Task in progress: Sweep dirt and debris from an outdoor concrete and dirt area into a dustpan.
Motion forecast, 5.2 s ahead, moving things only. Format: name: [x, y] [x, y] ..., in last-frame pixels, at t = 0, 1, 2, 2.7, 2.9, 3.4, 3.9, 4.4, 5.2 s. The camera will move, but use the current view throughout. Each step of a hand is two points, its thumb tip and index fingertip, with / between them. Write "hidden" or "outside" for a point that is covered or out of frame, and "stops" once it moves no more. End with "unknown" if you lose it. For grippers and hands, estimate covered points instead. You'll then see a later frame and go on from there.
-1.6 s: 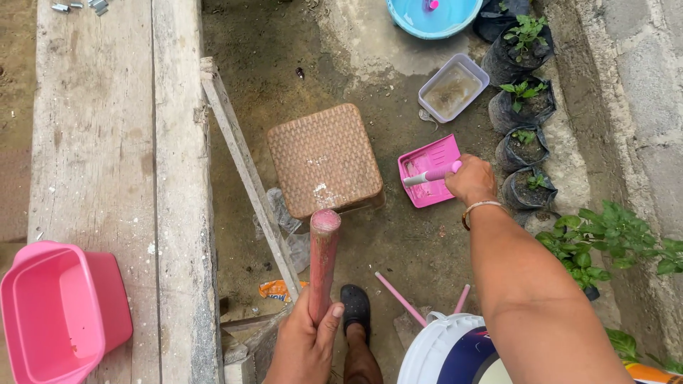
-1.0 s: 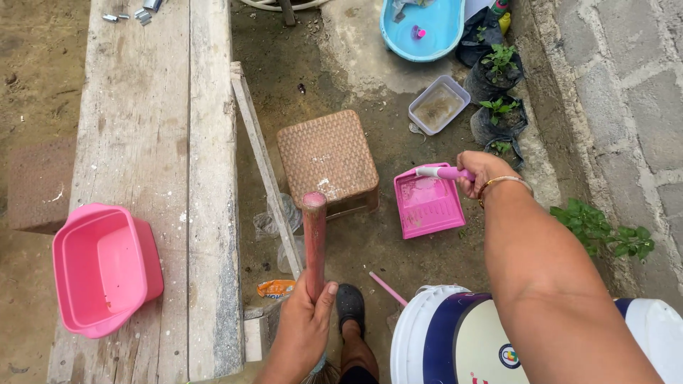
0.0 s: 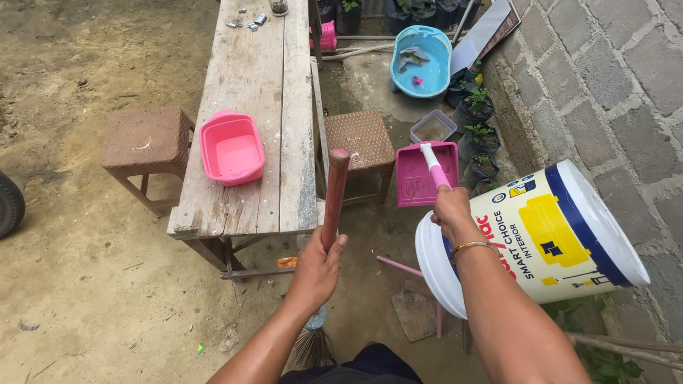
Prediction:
stick broom with red handle: [322, 267] outside outside outside outside outside outside outside outside
pink long-handled dustpan: [427, 175] [371, 271] outside outside outside outside outside outside outside
left hand: [344, 237]/[335, 243] outside outside outside outside outside outside outside outside
right hand: [442, 184]/[440, 193] [373, 282]/[377, 297] outside outside outside outside outside outside outside

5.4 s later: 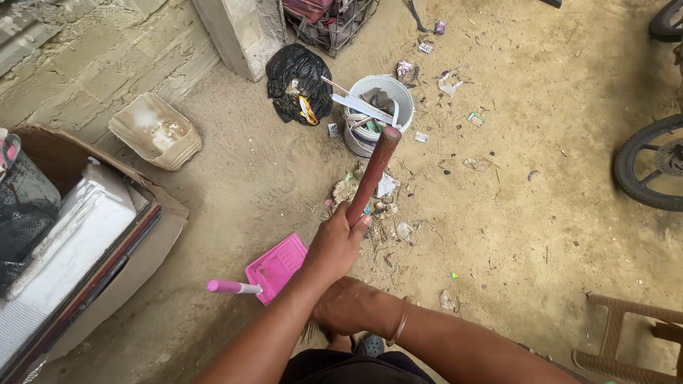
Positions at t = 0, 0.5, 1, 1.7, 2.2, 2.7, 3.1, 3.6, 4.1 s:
stick broom with red handle: [347, 226] [460, 282] [418, 282] [312, 272] [286, 260] [310, 262] [356, 280] [305, 269] [323, 283]
pink long-handled dustpan: [279, 269] [279, 269] [279, 269] [283, 271] [278, 271] [251, 274] [258, 280] [274, 273] [268, 281]
left hand: [367, 217]/[353, 214] [517, 294]/[486, 247] [300, 273]/[285, 263] [223, 282]/[211, 275] [222, 284]/[212, 286] [206, 292]/[191, 295] [212, 293]/[195, 292] [214, 300]/[199, 301] [220, 300]/[203, 301]
right hand: [328, 320]/[316, 311] [427, 297]/[423, 281] [463, 325]/[448, 302] [330, 323]/[342, 329] [304, 316]/[315, 321] [319, 297]/[325, 313] [366, 320]/[374, 330] [317, 304]/[320, 321] [339, 336]/[348, 342]

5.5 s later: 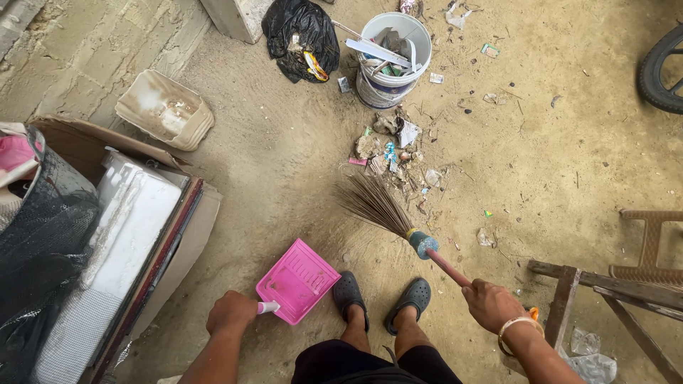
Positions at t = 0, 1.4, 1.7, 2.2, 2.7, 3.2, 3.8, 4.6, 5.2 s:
stick broom with red handle: [427, 247] [340, 180] [330, 144] [287, 87] [323, 123] [286, 131] [370, 175] [343, 76] [365, 120]
pink long-handled dustpan: [298, 282] [293, 258] [292, 229] [285, 178] [262, 158] [247, 177] [246, 173] [277, 148] [278, 152]
left hand: [251, 305]/[234, 304] [257, 286]/[239, 294] [258, 260]/[246, 264] [260, 205]/[250, 215] [241, 186]/[236, 197] [231, 192]/[222, 197] [234, 189]/[224, 188] [249, 177]/[240, 185] [257, 176]/[249, 185]
right hand: [465, 287]/[475, 293] [377, 232]/[385, 238] [366, 190]/[375, 197] [322, 115]/[332, 122] [352, 150]/[364, 155] [315, 171]/[324, 180] [390, 223]/[396, 224] [360, 105]/[366, 113] [389, 154]/[396, 166]

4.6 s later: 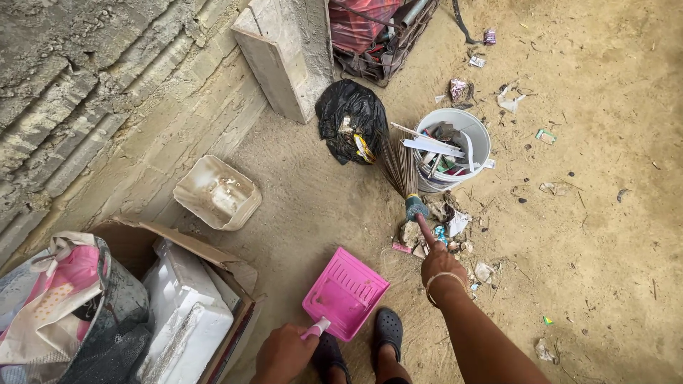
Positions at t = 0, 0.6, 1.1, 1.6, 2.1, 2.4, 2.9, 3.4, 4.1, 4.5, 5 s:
stick broom with red handle: [417, 212] [440, 264] [417, 234] [453, 269] [441, 277] [437, 282] [456, 309] [448, 327] [459, 355] [451, 360] [479, 332]
pink long-handled dustpan: [345, 293] [346, 299] [353, 288] [355, 300] [362, 297] [358, 298] [362, 304] [359, 313] [352, 327] [350, 331] [372, 284]
left hand: [315, 333]/[303, 334] [324, 332]/[313, 336] [324, 336]/[317, 334] [335, 329]/[320, 334] [335, 331]/[325, 329] [338, 332]/[320, 331] [341, 333]/[321, 332] [336, 341]/[316, 341] [331, 347]/[311, 337] [326, 342]/[307, 335] [344, 280]/[326, 272]
right hand: [437, 251]/[440, 253] [472, 317]/[476, 325] [443, 272]/[423, 233] [487, 325]/[491, 330] [453, 321]/[452, 329] [457, 340]/[451, 352] [479, 361]/[480, 373] [471, 377]/outside outside outside outside

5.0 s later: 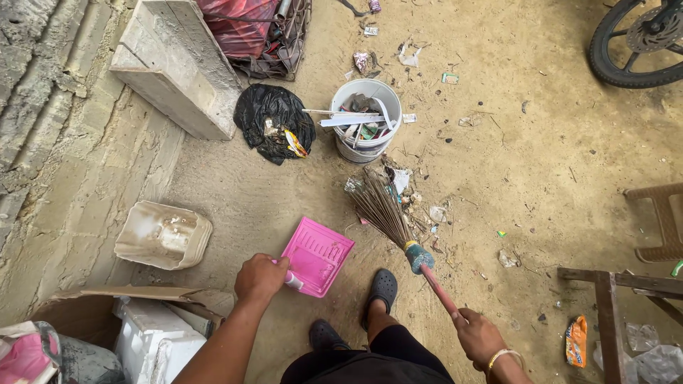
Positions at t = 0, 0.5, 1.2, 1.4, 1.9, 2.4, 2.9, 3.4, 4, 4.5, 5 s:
stick broom with red handle: [420, 261] [439, 231] [438, 214] [405, 193] [437, 209] [448, 222] [490, 173] [481, 176] [470, 175] [445, 208] [439, 251]
pink long-handled dustpan: [315, 256] [336, 201] [358, 199] [341, 205] [320, 221] [342, 199] [347, 198] [355, 198] [352, 200] [350, 203] [349, 207]
left hand: [287, 261]/[271, 261] [313, 212]/[295, 218] [315, 204]/[299, 210] [311, 215]/[294, 224] [301, 226]/[283, 234] [320, 215]/[302, 223] [328, 215]/[311, 220] [326, 210]/[313, 219] [332, 229]/[322, 232] [334, 222]/[327, 232] [341, 219]/[327, 227]
right hand: [454, 313]/[457, 318] [483, 273]/[484, 280] [484, 250]/[489, 257] [447, 216]/[454, 222] [464, 227]/[469, 228] [489, 265]/[496, 280] [510, 212]/[523, 213] [490, 207]/[500, 210] [483, 207]/[491, 201] [477, 235]/[476, 232] [477, 290]/[471, 278]

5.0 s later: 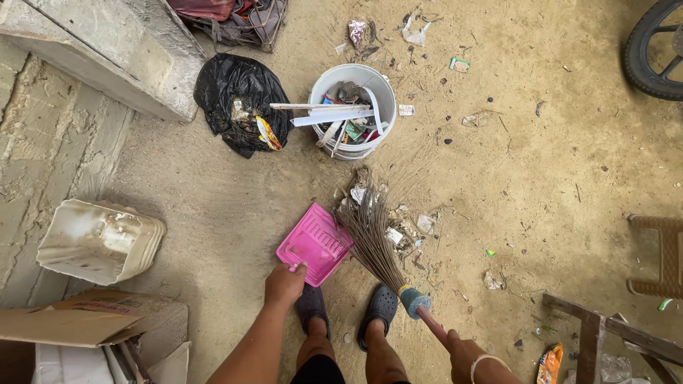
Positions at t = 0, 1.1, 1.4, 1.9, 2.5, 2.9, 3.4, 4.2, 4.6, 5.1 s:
stick broom with red handle: [417, 305] [440, 231] [407, 258] [387, 295] [479, 280] [524, 228] [427, 247] [414, 285] [501, 263] [453, 229]
left hand: [303, 263]/[287, 267] [300, 261]/[295, 272] [300, 260]/[295, 273] [299, 262]/[291, 268] [292, 259]/[285, 270] [295, 254]/[281, 257] [295, 258]/[284, 263] [296, 261]/[287, 268] [294, 262]/[282, 268] [288, 255]/[280, 256]
right hand: [455, 365]/[450, 344] [451, 273]/[457, 270] [433, 301]/[434, 292] [427, 341]/[422, 327] [526, 352]/[527, 338] [549, 282]/[557, 283] [452, 280]/[454, 272] [460, 321]/[453, 308] [523, 309]/[536, 307] [451, 250]/[459, 269]

